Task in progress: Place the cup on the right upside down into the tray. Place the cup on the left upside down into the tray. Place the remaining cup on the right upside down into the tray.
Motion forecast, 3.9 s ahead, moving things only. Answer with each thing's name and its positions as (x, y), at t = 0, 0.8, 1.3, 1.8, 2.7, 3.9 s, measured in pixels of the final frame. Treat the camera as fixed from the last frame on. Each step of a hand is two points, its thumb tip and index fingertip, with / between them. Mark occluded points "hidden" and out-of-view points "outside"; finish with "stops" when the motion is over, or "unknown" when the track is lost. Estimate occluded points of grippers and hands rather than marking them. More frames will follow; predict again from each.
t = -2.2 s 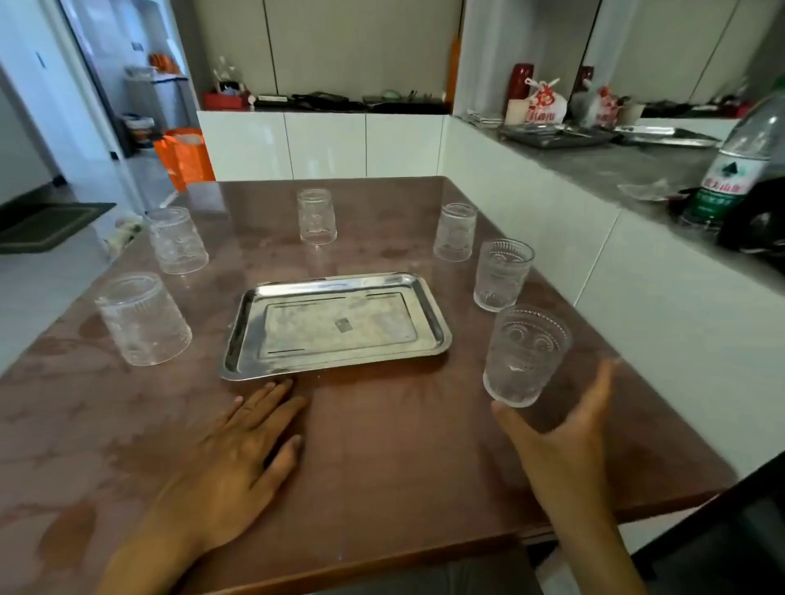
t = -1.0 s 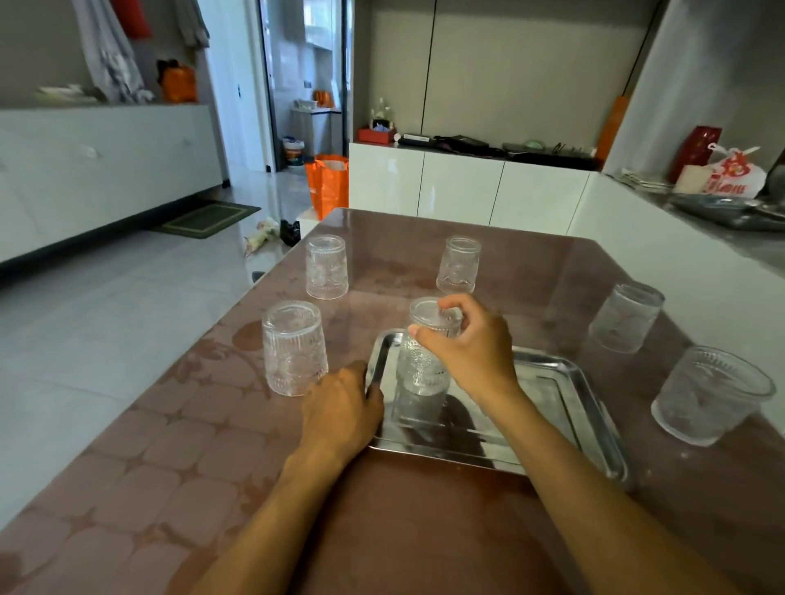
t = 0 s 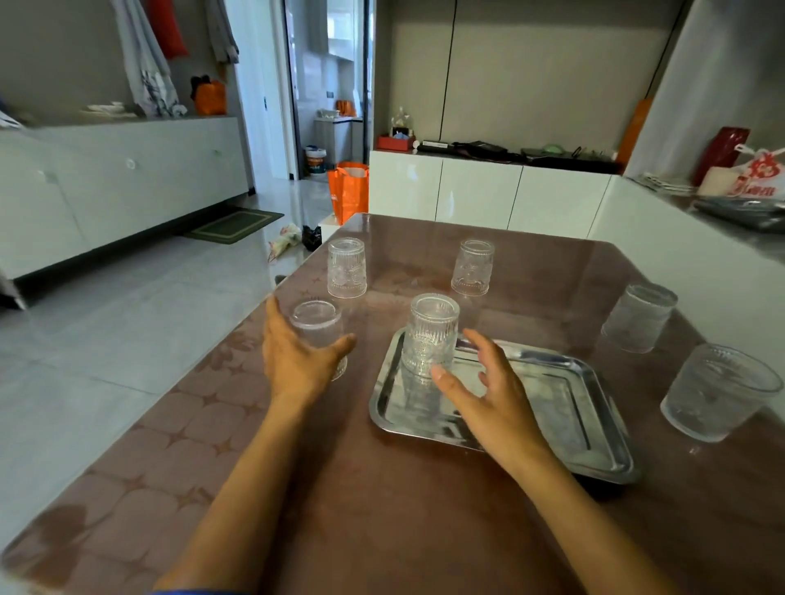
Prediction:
clear ribbed glass cup: (319, 337) (512, 344) (491, 345) stops
clear ribbed glass cup: (718, 393) (718, 393) (718, 393) (718, 393) (718, 394) (547, 355)
left hand: (352, 337)/(277, 297) (462, 405)/(442, 322) (393, 372)/(395, 385) (398, 369)/(401, 386) (396, 376)/(397, 395) (392, 376)/(392, 388)
right hand: (433, 367)/(459, 326) (475, 359)/(511, 315) (464, 351)/(492, 319) (458, 356)/(489, 323) (664, 404)/(717, 379) (528, 346)/(550, 320)

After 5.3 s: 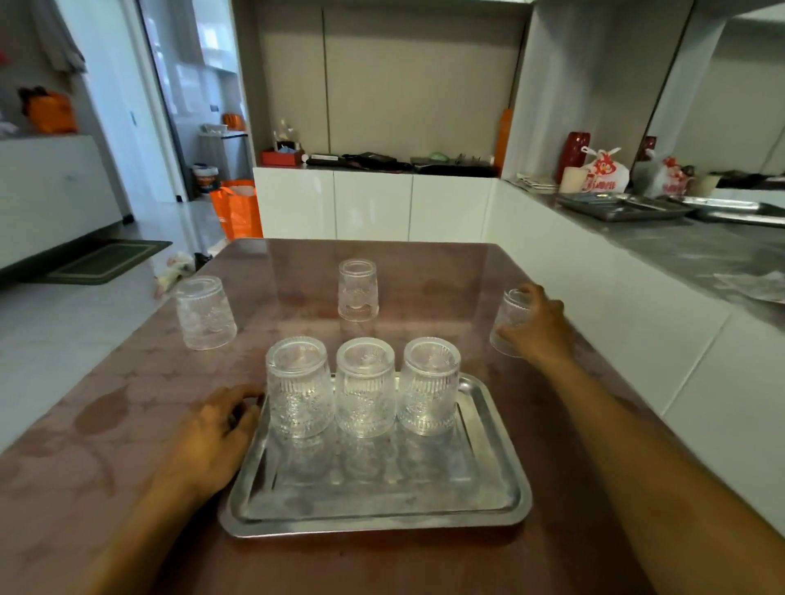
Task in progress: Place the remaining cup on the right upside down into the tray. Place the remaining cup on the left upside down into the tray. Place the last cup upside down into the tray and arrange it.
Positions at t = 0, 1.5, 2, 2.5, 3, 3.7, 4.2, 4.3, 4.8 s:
clear ribbed glass cup: (515, 323) (283, 448) stops
clear ribbed glass cup: (205, 313) (205, 313) (205, 311) (205, 309) (265, 333) (373, 438) (364, 445) stops
left hand: (260, 404)/(279, 397) (248, 444)/(264, 425) (226, 327)/(167, 299) (236, 315)/(193, 297) (304, 392)/(267, 305) (275, 457)/(277, 408) (285, 463)/(279, 412) (286, 454)/(278, 408) (356, 293)/(349, 252)
right hand: (501, 328)/(520, 292) (246, 482)/(268, 392) (239, 505)/(309, 380) (241, 497)/(305, 383) (295, 434)/(363, 337) (333, 449)/(370, 391) (327, 464)/(361, 400) (337, 456)/(375, 388) (351, 480)/(382, 401)

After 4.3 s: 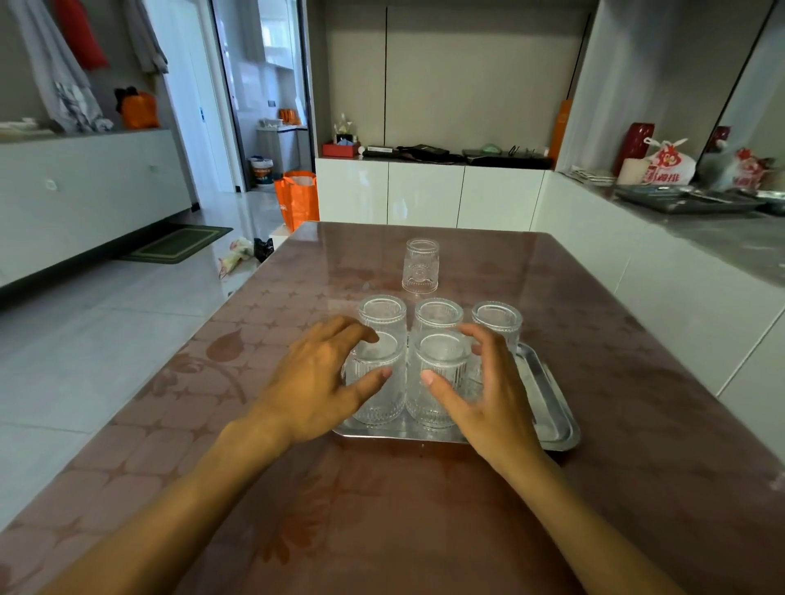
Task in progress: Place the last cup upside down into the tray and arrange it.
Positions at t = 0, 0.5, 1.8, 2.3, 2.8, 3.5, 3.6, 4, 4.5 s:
clear ribbed glass cup: (421, 266) (421, 266) (501, 271) (521, 364) (504, 384) stops
left hand: (388, 370)/(376, 340) (427, 263)/(420, 229) (545, 283)/(527, 218) (366, 342)/(358, 316) (350, 406)/(348, 369) (342, 403)/(351, 345) (343, 405)/(354, 345) (336, 354)/(352, 311) (387, 334)/(394, 309)
right hand: (424, 377)/(454, 329) (436, 394)/(458, 340) (479, 308)/(546, 238) (499, 378)/(530, 328) (488, 402)/(508, 343) (531, 414)/(504, 346) (528, 415)/(503, 344) (535, 369)/(521, 317) (436, 335)/(432, 314)

